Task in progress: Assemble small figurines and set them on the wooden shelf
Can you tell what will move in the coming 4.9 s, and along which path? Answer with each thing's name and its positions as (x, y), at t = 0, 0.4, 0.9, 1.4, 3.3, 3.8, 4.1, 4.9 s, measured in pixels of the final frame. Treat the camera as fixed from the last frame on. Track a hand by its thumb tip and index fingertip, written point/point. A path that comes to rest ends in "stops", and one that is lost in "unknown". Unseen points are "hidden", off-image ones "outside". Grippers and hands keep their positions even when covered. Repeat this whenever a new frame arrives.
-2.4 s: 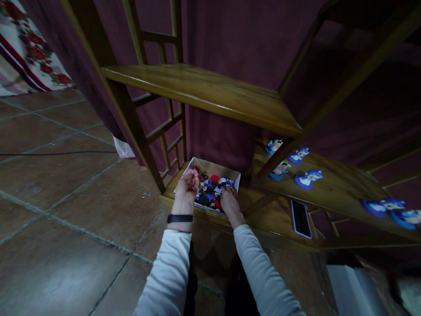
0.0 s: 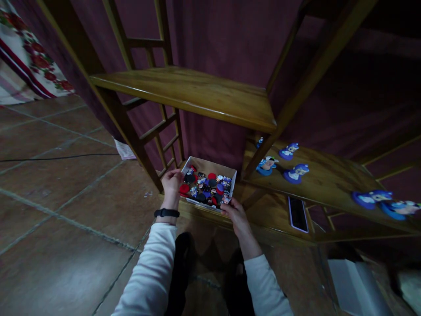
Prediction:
small white and blue duck figurine: (226, 200) (227, 202) (224, 200) (228, 199) (229, 192) (229, 193) (230, 196) (222, 212)
round red figurine base: hidden hidden hidden hidden (221, 193) (222, 195) (195, 179) hidden
left hand: (182, 174)/(181, 172) (199, 185)/(199, 183) (207, 191)/(210, 187) (204, 184)/(203, 184) (220, 185)/(225, 196) (223, 186)/(226, 191) (195, 174)/(199, 177) (213, 196)/(220, 187)
right hand: (222, 205)/(223, 199) (223, 204)/(223, 200) (221, 204)/(221, 198) (226, 203)/(225, 197) (225, 195)/(227, 192) (226, 195)/(226, 192) (226, 198)/(226, 194) (221, 214)/(220, 211)

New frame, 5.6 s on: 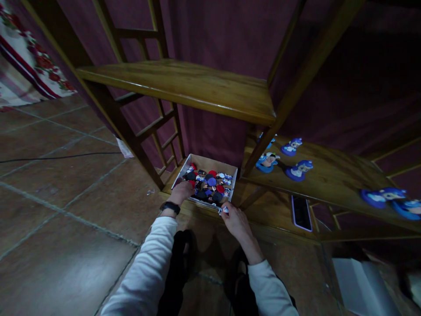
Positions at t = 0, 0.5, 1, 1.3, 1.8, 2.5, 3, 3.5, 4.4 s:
small white and blue duck figurine: (224, 210) (226, 207) (228, 202) (228, 200) (228, 193) (228, 194) (227, 195) (225, 196) (225, 197)
round light blue figurine base: hidden hidden hidden hidden (218, 193) (221, 194) (220, 194) (219, 196) (221, 203)
left hand: (195, 192)/(193, 190) (204, 197)/(204, 199) (200, 197)/(201, 191) (201, 194)/(202, 188) (220, 195)/(220, 191) (222, 193)/(219, 191) (222, 194)/(219, 192) (221, 195)/(217, 192) (222, 196)/(220, 196)
right hand: (224, 212)/(222, 210) (225, 209)/(224, 206) (226, 205)/(224, 201) (225, 203)/(223, 198) (225, 195)/(226, 191) (226, 197)/(225, 191) (227, 197)/(225, 192) (225, 198)/(222, 192) (224, 202)/(224, 193)

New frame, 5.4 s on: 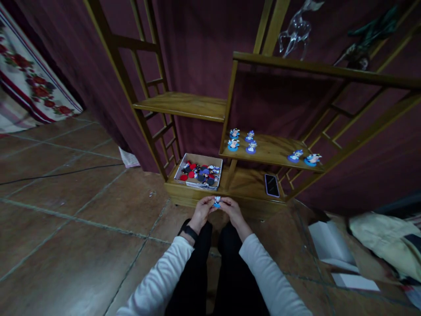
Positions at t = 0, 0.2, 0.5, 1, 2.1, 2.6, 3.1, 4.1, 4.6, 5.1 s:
small white and blue duck figurine: (218, 200) (219, 200) (219, 201) (221, 202) (216, 209) (217, 209) (222, 208) (220, 205) stops
left hand: (215, 200)/(215, 198) (218, 204)/(217, 200) (219, 205)/(218, 203) (221, 204)/(219, 203) (213, 210)/(219, 208) (213, 211)/(219, 208) (218, 214)/(221, 208) (218, 209)/(220, 205) (220, 204)/(218, 204) (220, 205)/(218, 204)
right hand: (220, 203)/(220, 200) (222, 204)/(221, 202) (222, 206)/(222, 204) (222, 206)/(223, 203) (220, 207)/(220, 203) (220, 207)/(221, 204) (224, 211)/(225, 204) (221, 209)/(222, 203) (223, 207)/(224, 203) (225, 205)/(224, 203)

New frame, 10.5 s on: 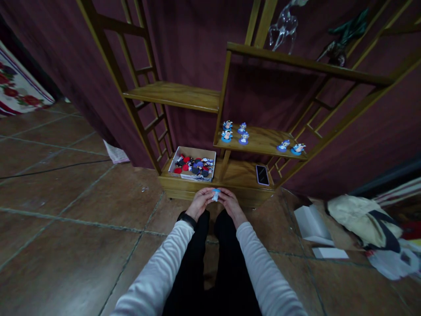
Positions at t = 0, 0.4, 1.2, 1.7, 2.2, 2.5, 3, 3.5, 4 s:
small white and blue duck figurine: (216, 197) (215, 196) (213, 189) (213, 189) (215, 191) (215, 190) (215, 192) (216, 195) (217, 197)

